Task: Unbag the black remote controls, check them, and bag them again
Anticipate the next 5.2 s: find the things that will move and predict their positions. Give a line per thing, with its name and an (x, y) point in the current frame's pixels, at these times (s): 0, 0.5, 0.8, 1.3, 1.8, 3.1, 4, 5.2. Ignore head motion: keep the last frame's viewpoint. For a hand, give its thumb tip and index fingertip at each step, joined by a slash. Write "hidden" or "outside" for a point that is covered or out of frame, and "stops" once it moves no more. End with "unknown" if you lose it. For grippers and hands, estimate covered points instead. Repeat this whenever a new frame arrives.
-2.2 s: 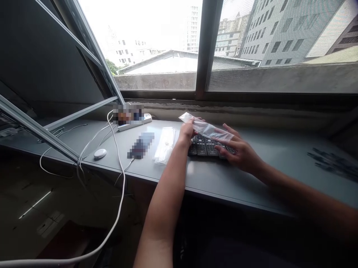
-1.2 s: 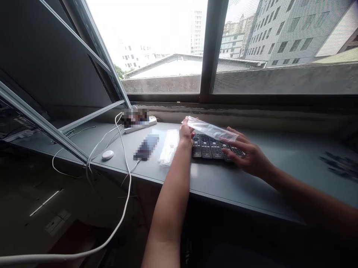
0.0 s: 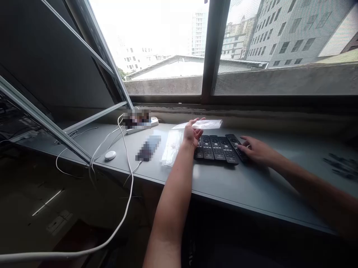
black remote control: (238, 147) (242, 134) (244, 134) (240, 135) (240, 137) (243, 137) (239, 138) (235, 134)
right hand: (235, 144)/(238, 138) (239, 137)/(241, 137) (245, 130)/(234, 136) (244, 131)/(234, 134) (244, 132)/(234, 132) (245, 133)/(233, 128) (240, 135)/(237, 132) (236, 140)/(236, 130)

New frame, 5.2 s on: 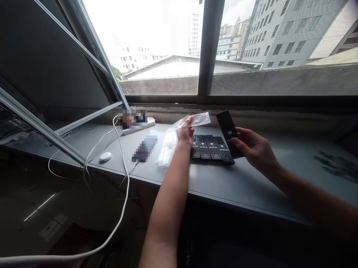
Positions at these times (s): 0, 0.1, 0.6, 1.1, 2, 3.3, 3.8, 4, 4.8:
clear plastic bag: (191, 121) (191, 121) (190, 120) (191, 121) (194, 122) (201, 112) (211, 115) (212, 115) (201, 126)
black remote control: (230, 134) (228, 134) (228, 142) (237, 132) (230, 138) (213, 130) (220, 128) (220, 127) (209, 135)
left hand: (191, 117)/(189, 115) (191, 118)/(189, 116) (189, 117)/(188, 117) (190, 117)/(188, 118) (198, 116)/(197, 116) (223, 129)/(221, 127) (211, 119)/(208, 123) (214, 122)/(212, 126) (209, 116)/(209, 117)
right hand: (231, 140)/(231, 130) (230, 141)/(231, 128) (229, 144)/(230, 137) (232, 139)/(230, 135) (232, 136)/(228, 134) (222, 145)/(224, 143) (226, 140)/(228, 139) (226, 140)/(228, 139) (221, 148)/(220, 145)

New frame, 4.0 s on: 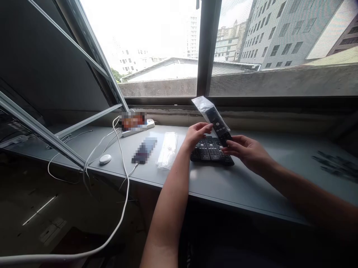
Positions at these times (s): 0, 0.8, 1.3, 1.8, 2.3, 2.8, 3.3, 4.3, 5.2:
clear plastic bag: (211, 117) (200, 128) (206, 129) (211, 132) (210, 136) (213, 136) (203, 129) (216, 134) (219, 135)
black remote control: (219, 128) (208, 136) (209, 133) (211, 131) (208, 135) (210, 133) (200, 129) (214, 132) (214, 132)
left hand: (213, 124)/(211, 128) (207, 118)/(208, 119) (220, 129)/(217, 129) (229, 141)/(229, 134) (205, 117)/(203, 120) (217, 125)/(217, 126) (196, 117)/(195, 115) (213, 123)/(215, 123) unknown
right hand: (225, 141)/(228, 140) (220, 150)/(220, 146) (220, 151)/(222, 144) (222, 147)/(222, 149) (222, 148)/(225, 152) (221, 147)/(225, 151) (230, 137)/(229, 142) (224, 145)/(223, 155) (225, 146)/(228, 147)

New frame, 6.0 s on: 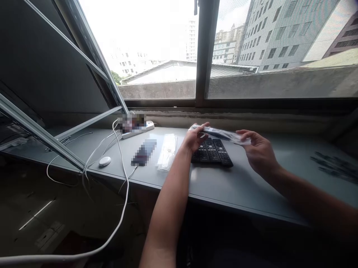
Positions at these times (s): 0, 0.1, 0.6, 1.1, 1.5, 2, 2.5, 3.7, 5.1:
clear plastic bag: (220, 134) (221, 134) (223, 132) (215, 146) (223, 150) (235, 146) (248, 158) (240, 165) (240, 165)
black remote control: (215, 133) (215, 133) (217, 130) (215, 143) (222, 146) (231, 140) (242, 153) (235, 158) (235, 158)
clear plastic bag: hidden hidden hidden hidden hidden hidden hidden (170, 151) (194, 144)
left hand: (205, 125)/(199, 122) (204, 125)/(199, 124) (203, 123)/(200, 121) (215, 129)/(215, 120) (218, 134)/(217, 118) (212, 122)/(216, 123) (202, 120)/(208, 126) (194, 135)/(186, 136) (209, 133)/(214, 128)
right hand: (233, 142)/(240, 142) (235, 141)/(241, 142) (239, 135)/(243, 131) (225, 143)/(213, 145) (223, 146)/(215, 154) (231, 136)/(230, 147) (232, 146)/(237, 133) (228, 147)/(229, 144) (226, 146)/(225, 143)

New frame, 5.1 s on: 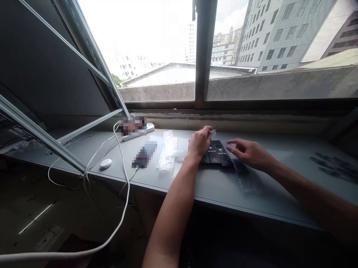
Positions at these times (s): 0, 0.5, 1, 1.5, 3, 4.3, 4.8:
clear plastic bag: (195, 146) (206, 150) (221, 141) (235, 126) (225, 130) (204, 131) (201, 128)
left hand: (209, 134)/(214, 130) (231, 142)/(235, 139) (227, 139)/(231, 134) (222, 134)/(228, 131) (226, 134)/(223, 128) (209, 127)/(208, 129) (212, 127)/(210, 128)
right hand: (226, 147)/(225, 145) (226, 146)/(225, 141) (241, 131)/(240, 134) (257, 123)/(259, 114) (236, 139)/(242, 129) (227, 149)/(222, 135) (226, 149)/(220, 137)

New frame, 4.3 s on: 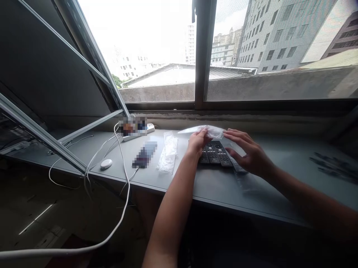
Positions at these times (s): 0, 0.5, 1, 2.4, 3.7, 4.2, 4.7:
left hand: (209, 127)/(208, 129) (212, 127)/(210, 128) (216, 129)/(214, 131) (224, 134)/(221, 134) (222, 134)/(220, 134) stops
right hand: (226, 149)/(221, 135) (226, 150)/(220, 138) (226, 150)/(221, 136) (227, 149)/(222, 144) (228, 147)/(221, 141) stops

